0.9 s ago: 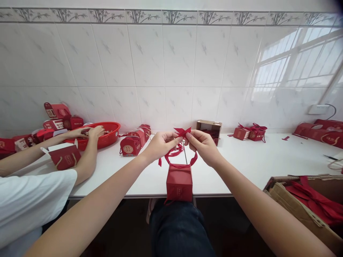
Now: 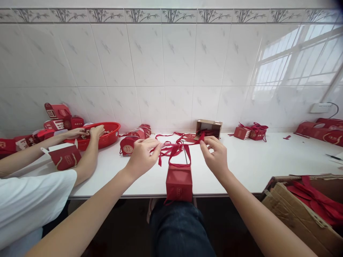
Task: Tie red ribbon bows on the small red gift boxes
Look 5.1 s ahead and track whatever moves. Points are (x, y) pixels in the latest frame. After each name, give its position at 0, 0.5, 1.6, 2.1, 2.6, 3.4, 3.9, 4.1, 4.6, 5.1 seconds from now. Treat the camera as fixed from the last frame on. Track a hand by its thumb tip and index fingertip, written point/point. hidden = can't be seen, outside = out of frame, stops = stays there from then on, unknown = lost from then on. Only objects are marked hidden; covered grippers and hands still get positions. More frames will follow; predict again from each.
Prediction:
red satin ribbon: (179, 148) (180, 170) (180, 174) (182, 172) stops
left hand: (163, 146)/(164, 152) (136, 180)/(134, 189) (168, 170)/(164, 172) (180, 170)/(183, 174) (177, 172)/(184, 170) (179, 171)/(182, 173) (175, 165)/(173, 171) (174, 167)/(172, 172) (168, 167)/(167, 167) (163, 170)/(163, 162)
right hand: (201, 143)/(198, 147) (222, 175)/(223, 178) (196, 174)/(201, 179) (186, 167)/(187, 175) (185, 174)/(186, 177) (187, 174)/(187, 177) (193, 169)/(193, 172) (193, 173)/(195, 176) (194, 176)/(196, 178) (190, 189)/(194, 167)

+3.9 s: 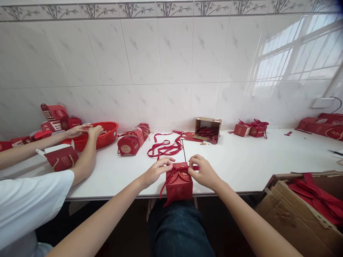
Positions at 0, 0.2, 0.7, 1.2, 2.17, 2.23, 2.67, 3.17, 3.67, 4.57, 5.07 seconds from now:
red gift box with white characters: (179, 183) (179, 183) (178, 184) (179, 183) (257, 138) stops
red satin ribbon: (178, 171) (178, 170) (177, 171) (180, 170) (260, 132) stops
red gift box with red cord: (128, 145) (128, 145) (128, 145) (128, 145) (128, 145) (128, 145) (128, 145) (128, 145) (128, 145) (134, 154) (172, 177)
red satin ribbon: hidden hidden hidden hidden (187, 183) (185, 182) (172, 203) (229, 191) (238, 177) (236, 179) (217, 183)
red satin ribbon: hidden hidden hidden hidden (158, 149) (158, 149) (158, 149) (158, 149) (158, 146) (151, 151) (151, 151)
red satin ribbon: hidden hidden hidden hidden (184, 153) (184, 153) (184, 153) (184, 153) (178, 140) (166, 139) (166, 139)
left hand: (172, 165)/(171, 171) (171, 166)/(169, 172) (165, 167)/(164, 167) (161, 169)/(160, 161) (169, 223)/(179, 202) (159, 223)/(171, 200) unknown
right hand: (191, 169)/(191, 171) (191, 172)/(193, 176) (192, 175)/(194, 177) (188, 189)/(192, 167) (196, 167)/(191, 166) (198, 166)/(193, 165) (207, 157)/(202, 155) (237, 152)/(233, 151) (241, 162)/(237, 161) (234, 161)/(233, 159) (209, 169)/(206, 164)

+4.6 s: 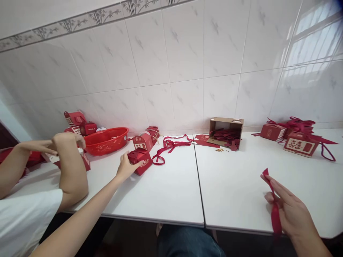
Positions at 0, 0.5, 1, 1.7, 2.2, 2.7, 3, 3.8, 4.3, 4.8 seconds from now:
red gift box with red cord: (140, 161) (180, 199) (182, 199) (182, 203) (181, 201) (184, 208) (185, 209) stops
red satin ribbon: (275, 211) (247, 221) (219, 213) (208, 212) (187, 202) (203, 200) (205, 203) (206, 201) (191, 180) (190, 191)
left hand: (143, 160)/(130, 150) (172, 209)/(180, 184) (172, 193)/(181, 183) (181, 175)/(184, 179) (171, 182)/(170, 179) (167, 182)/(164, 176) (168, 186)/(164, 178) (166, 186)/(170, 182) (153, 187)/(151, 191) (181, 188)/(176, 189)
right hand: (270, 182)/(267, 177) (232, 197)/(227, 185) (199, 183)/(197, 176) (185, 176)/(187, 171) (238, 129)/(229, 137) (179, 184)/(183, 190) (180, 182)/(186, 188) (178, 178)/(181, 183) (198, 170)/(198, 170) (199, 194)/(208, 203)

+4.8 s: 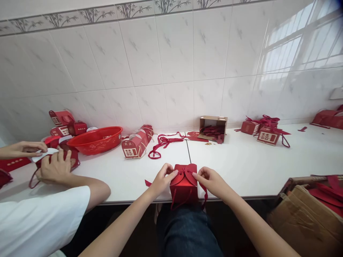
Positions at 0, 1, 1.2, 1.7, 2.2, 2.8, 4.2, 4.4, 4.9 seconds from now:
red satin ribbon: (185, 172) (186, 167) (186, 168) (186, 167) (193, 165) (190, 166) (177, 148) (179, 148) (184, 157)
left hand: (178, 170)/(174, 173) (172, 186)/(173, 195) (174, 182)/(176, 176) (157, 162)/(159, 162) (167, 136)/(168, 135) (169, 114)/(176, 118) (173, 127)/(181, 137) (171, 128)/(180, 135) (151, 153)/(156, 142)
right hand: (192, 173)/(199, 180) (205, 188)/(205, 196) (201, 183)/(201, 177) (217, 166)/(219, 169) (206, 131)/(204, 131) (197, 118)/(195, 117) (186, 146)/(179, 148) (190, 145)/(183, 149) (221, 152)/(218, 154)

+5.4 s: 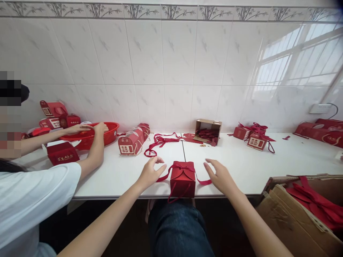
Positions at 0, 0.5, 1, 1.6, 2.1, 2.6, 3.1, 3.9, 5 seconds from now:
red gift box with red cord: (183, 180) (183, 181) (185, 183) (185, 185) (184, 184) (184, 182) (182, 182) (223, 143) (223, 143)
red satin ribbon: (183, 168) (183, 169) (182, 169) (184, 170) (183, 170) (182, 171) (181, 172) (224, 137) (224, 137)
red satin ribbon: (151, 151) (151, 151) (151, 151) (151, 151) (151, 151) (151, 151) (151, 151) (151, 151) (191, 189)
left hand: (165, 165)/(163, 164) (176, 167)/(169, 167) (180, 168)/(185, 171) (179, 173)/(188, 173) (176, 170)/(178, 171) (176, 166)/(172, 172) (171, 170)/(167, 175) (159, 160)/(156, 157) (153, 185)/(150, 190)
right hand: (205, 164)/(204, 160) (194, 166)/(199, 166) (191, 164)/(194, 172) (187, 175)/(188, 176) (188, 174)/(188, 176) (195, 171)/(197, 172) (197, 179)/(197, 176) (215, 172)/(222, 163) (231, 183)/(233, 180)

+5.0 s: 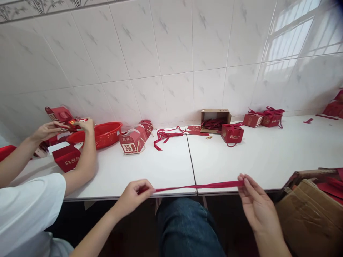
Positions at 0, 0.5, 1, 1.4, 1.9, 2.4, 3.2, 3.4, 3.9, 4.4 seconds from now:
red gift box with gold cord: (132, 143) (131, 141) (155, 166) (176, 174) (178, 176) stops
red satin ribbon: (197, 186) (199, 186) (201, 185) (203, 185) (195, 174) (195, 176) (191, 176) (188, 178) (190, 165) (188, 150)
left hand: (155, 186)/(152, 190) (135, 139)/(116, 138) (144, 162)/(150, 147) (163, 164)/(171, 148) (176, 168)/(183, 163) (179, 168)/(184, 155) (179, 168)/(186, 158) (176, 161)/(183, 155) (174, 150)/(163, 140) (174, 157)/(166, 143)

